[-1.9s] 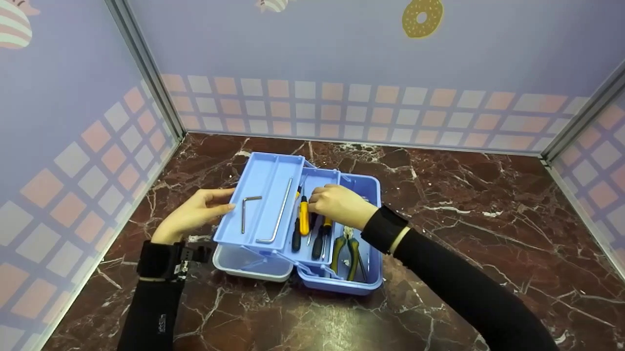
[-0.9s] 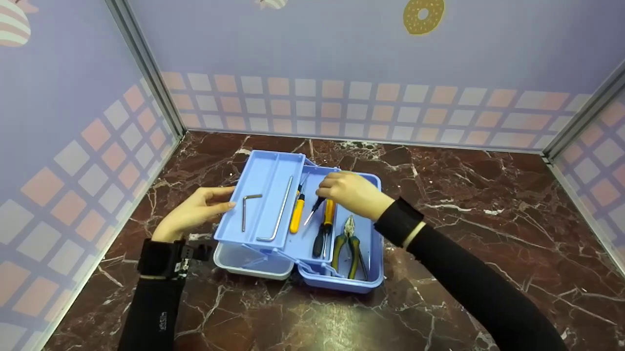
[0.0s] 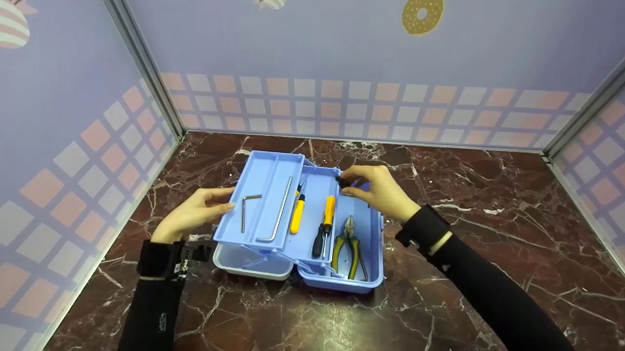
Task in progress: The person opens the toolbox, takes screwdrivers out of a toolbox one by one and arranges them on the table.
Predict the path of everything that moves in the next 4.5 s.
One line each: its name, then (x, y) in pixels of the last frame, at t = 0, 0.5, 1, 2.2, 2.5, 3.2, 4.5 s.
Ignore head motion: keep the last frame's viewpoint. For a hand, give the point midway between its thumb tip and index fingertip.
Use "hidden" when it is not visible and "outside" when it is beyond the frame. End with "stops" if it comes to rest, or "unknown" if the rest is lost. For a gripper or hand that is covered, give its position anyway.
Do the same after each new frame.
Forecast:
black-handled screwdriver: (343, 181) (356, 181) (375, 188) (417, 217) (414, 227) (415, 237) (412, 238)
right hand: (337, 183) (352, 185) (370, 193) (412, 219) (412, 227) (411, 235) (416, 216)

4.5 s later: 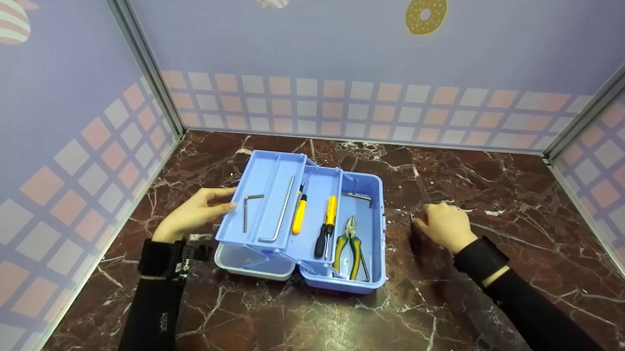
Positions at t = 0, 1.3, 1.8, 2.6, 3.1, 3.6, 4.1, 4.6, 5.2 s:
yellow-handled screwdriver: (330, 219) (330, 219) (330, 219) (330, 221) (326, 222) (326, 222) (328, 211) (339, 195) (364, 184)
right hand: (418, 217) (346, 201) (329, 201) (329, 195) (322, 198) (321, 199) (327, 186) (348, 185) (367, 188)

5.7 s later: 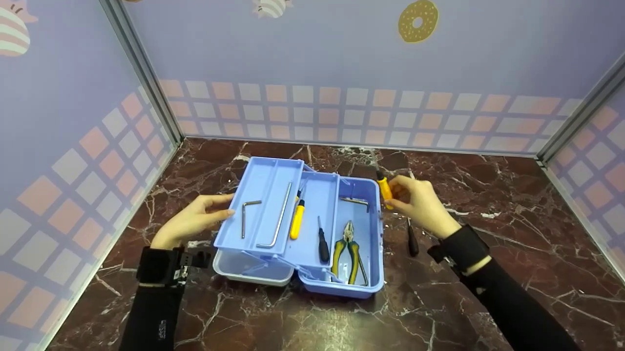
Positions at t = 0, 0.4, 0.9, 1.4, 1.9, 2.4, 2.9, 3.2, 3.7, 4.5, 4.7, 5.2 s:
yellow-handled screwdriver: (384, 188) (407, 193) (419, 216) (423, 234) (424, 240) (423, 242) (421, 244) stops
right hand: (382, 194) (404, 202) (417, 222) (423, 241) (421, 246) (421, 248) (425, 234) (424, 221) (407, 201) (380, 198) (374, 199) (341, 206)

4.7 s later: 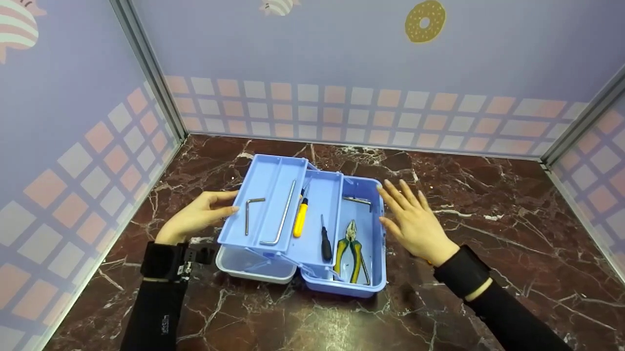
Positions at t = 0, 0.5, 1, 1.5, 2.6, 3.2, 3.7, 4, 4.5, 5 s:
black-handled screwdriver: (325, 242) (325, 242) (325, 242) (325, 242) (312, 226) (308, 226) (313, 232) (329, 227) (379, 207) (408, 209)
right hand: (377, 198) (345, 206) (321, 217) (318, 234) (315, 231) (317, 232) (329, 230) (341, 222) (376, 208) (406, 211)

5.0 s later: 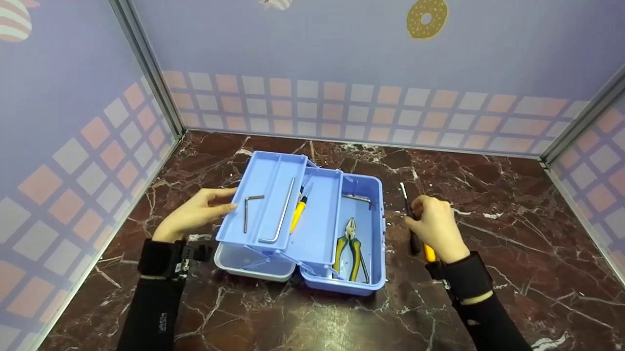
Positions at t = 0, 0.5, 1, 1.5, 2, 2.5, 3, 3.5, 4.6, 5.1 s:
black-handled screwdriver: (408, 207) (406, 224) (399, 229) (398, 231) (398, 230) hidden hidden hidden (401, 230) (401, 230)
right hand: (406, 209) (405, 230) (398, 228) (395, 227) (399, 223) (397, 215) (386, 191) (361, 191) (299, 215) (299, 216)

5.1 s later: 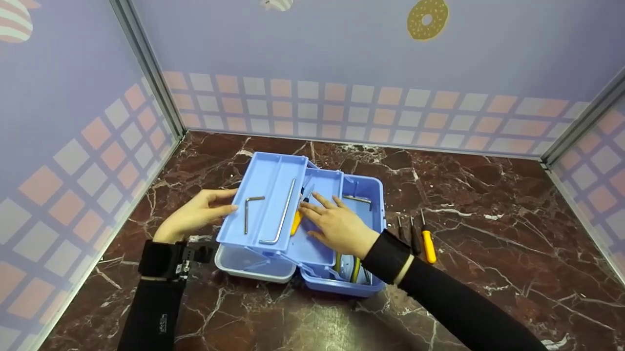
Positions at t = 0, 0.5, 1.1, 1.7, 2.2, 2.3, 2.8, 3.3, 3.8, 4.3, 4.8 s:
yellow-handled screwdriver: (297, 219) (302, 223) (310, 232) (310, 231) (314, 227) (318, 226) (334, 221) (371, 214) (405, 220) (434, 230) (438, 234)
right hand: (300, 217) (305, 216) (309, 226) (306, 243) (307, 239) (309, 237) (328, 228) (365, 222) (402, 228) (431, 238) (436, 242)

